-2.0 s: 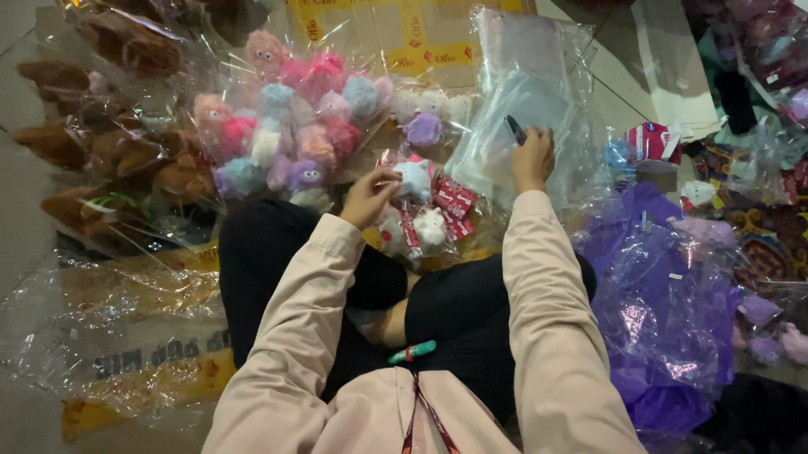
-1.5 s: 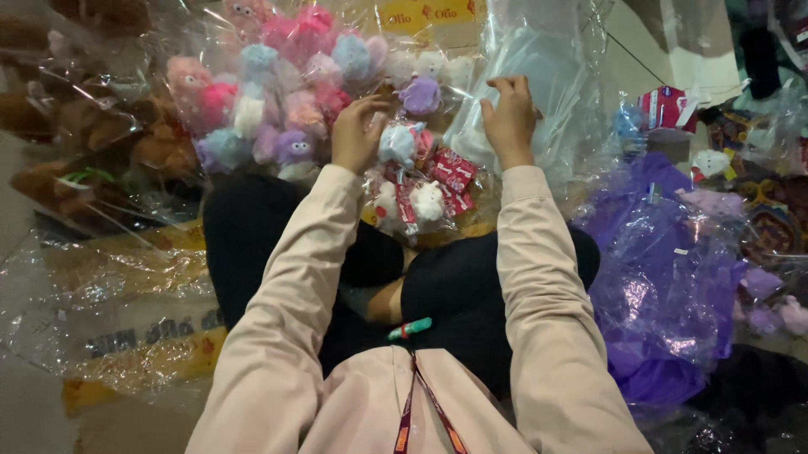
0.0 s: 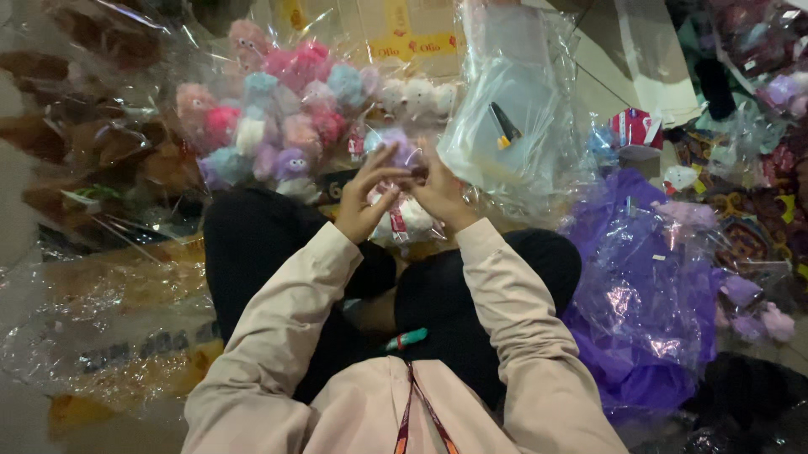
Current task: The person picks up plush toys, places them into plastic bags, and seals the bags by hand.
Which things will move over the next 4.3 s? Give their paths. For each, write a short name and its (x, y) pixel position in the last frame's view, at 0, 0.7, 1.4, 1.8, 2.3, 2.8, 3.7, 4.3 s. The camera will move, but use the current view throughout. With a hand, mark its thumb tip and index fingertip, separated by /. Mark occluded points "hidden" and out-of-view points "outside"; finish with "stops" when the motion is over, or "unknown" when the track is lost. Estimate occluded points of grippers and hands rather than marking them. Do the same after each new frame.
purple plush toy in a clear bag: (395, 148) (398, 158) (392, 163) (399, 171) (398, 176) (396, 173) (391, 167) (399, 161)
left hand: (400, 188)/(409, 171) (391, 181)/(383, 160) (382, 178)/(377, 175) (387, 179)/(382, 168) (391, 180)/(393, 171) (387, 177)/(388, 173) (384, 174)/(384, 168) (379, 167)/(379, 166)
right hand: (393, 187)/(407, 162) (392, 170)/(406, 145) (418, 159)/(420, 154) (415, 195)/(409, 184) (407, 201)/(398, 183) (408, 214)/(396, 194) (405, 205)/(390, 180) (404, 176)/(412, 164)

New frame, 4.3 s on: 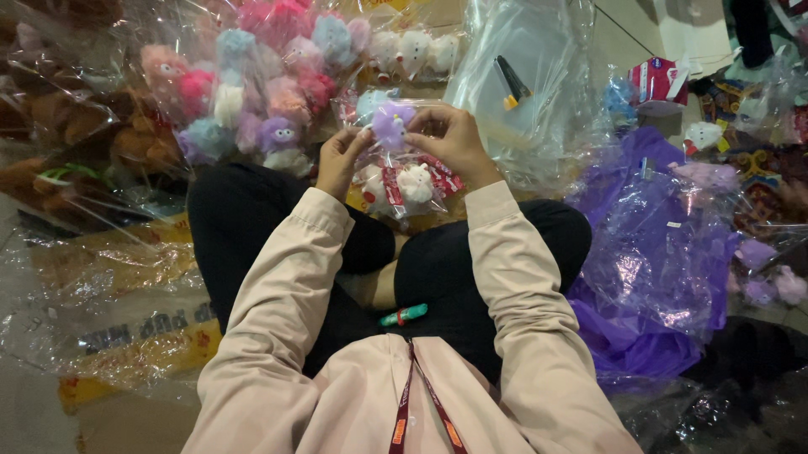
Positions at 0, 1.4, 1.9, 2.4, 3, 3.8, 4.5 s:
purple plush toy in a clear bag: (391, 125) (395, 131) (386, 131) (380, 136) (382, 132) (382, 141) (355, 125)
left hand: (370, 132)/(371, 130) (372, 139)/(368, 139) (369, 135)/(365, 138) (390, 146)/(383, 131) (349, 120)/(373, 124) (389, 146)/(380, 128) (370, 127)/(354, 119)
right hand: (397, 142)/(405, 128) (409, 144)/(403, 129) (400, 153)/(398, 112) (397, 158)/(391, 120) (401, 154)/(394, 114) (401, 155)/(396, 140) (405, 123)/(426, 91)

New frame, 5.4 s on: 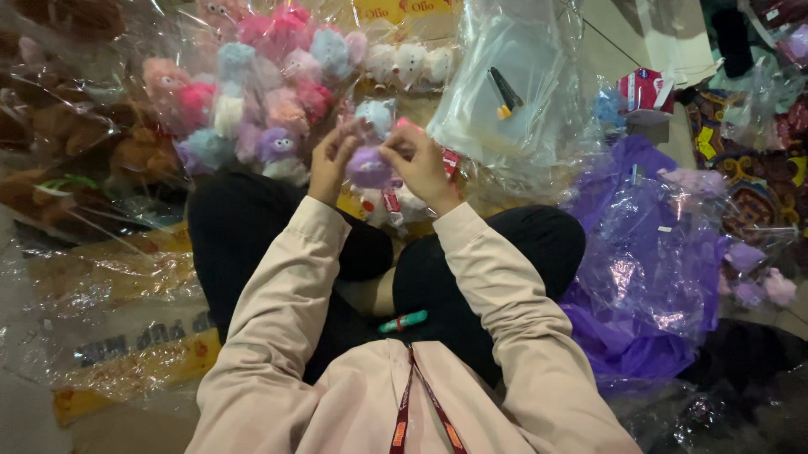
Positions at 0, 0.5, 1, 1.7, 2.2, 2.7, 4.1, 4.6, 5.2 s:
purple plush toy in a clear bag: (367, 168) (370, 175) (372, 174) (369, 178) (373, 179) (372, 178) (359, 157) (349, 153) (349, 153)
left hand: (361, 137)/(364, 121) (349, 130)/(364, 127) (344, 130)/(362, 125) (343, 139)/(353, 137) (363, 147)/(359, 138) (360, 145)/(355, 127) (348, 134)/(348, 129) (341, 125)/(337, 122) (340, 128)/(338, 122)
right hand: (377, 148)/(383, 142) (384, 143)/(379, 137) (397, 133)/(384, 122) (402, 138)/(383, 135) (390, 149)/(387, 134) (390, 143)/(383, 128) (426, 113)/(422, 107) (446, 153)/(444, 144) (441, 159)/(445, 151)

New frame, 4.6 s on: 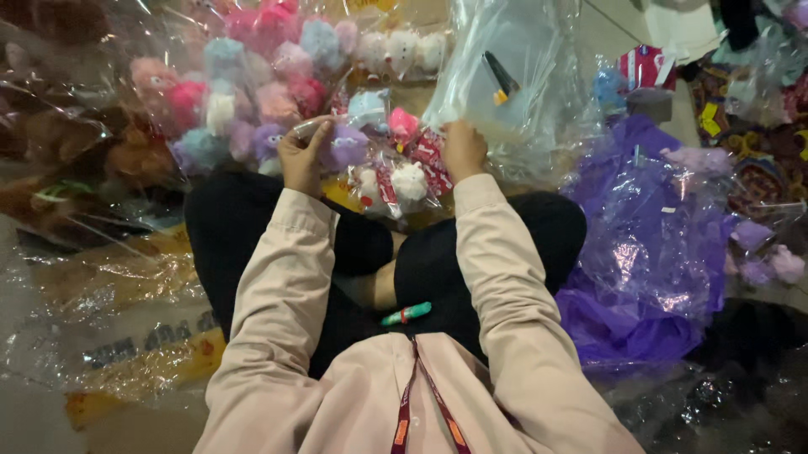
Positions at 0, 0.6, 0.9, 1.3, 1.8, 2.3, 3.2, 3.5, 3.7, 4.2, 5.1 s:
purple plush toy in a clear bag: (343, 148) (344, 148) (344, 149) (341, 149) (358, 164) (371, 172) (371, 174) (372, 178) (373, 183) (373, 181) (370, 173)
red header label card: hidden hidden hidden hidden (422, 121) (397, 131) (389, 124) (389, 119) (389, 120) (386, 133) (386, 119)
left hand: (334, 120)/(329, 116) (333, 122)/(330, 117) (332, 123)/(329, 118) (334, 126)/(330, 119) (351, 129)/(350, 126) (369, 141)/(368, 138) (368, 141)/(367, 139) (375, 146)/(373, 144) (378, 150)/(375, 151) (374, 153)/(374, 152) (371, 146)/(370, 144)
right hand: (443, 142)/(441, 133) (437, 149)/(441, 140) (436, 148)/(443, 139) (435, 148)/(445, 141) (430, 120)/(432, 118) (385, 139)/(386, 130) (381, 135)/(388, 127) (387, 130)/(392, 103) (385, 126)/(387, 104) (378, 136)/(375, 118) (389, 134)/(384, 107)

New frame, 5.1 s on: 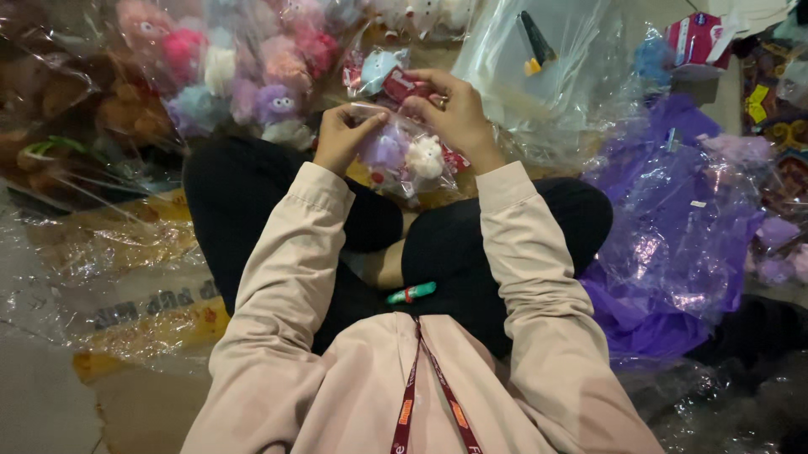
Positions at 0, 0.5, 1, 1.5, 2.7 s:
red header label card: (407, 87) (402, 100) (405, 97) (399, 106) (396, 107)
left hand: (387, 116)/(387, 113) (388, 115)/(385, 112) (374, 109)/(373, 109) (372, 108)/(368, 110) (388, 114)/(383, 105)
right hand: (409, 104)/(405, 72) (400, 112)/(395, 83) (405, 109)/(398, 81) (399, 116)/(392, 91) (395, 119)/(388, 96)

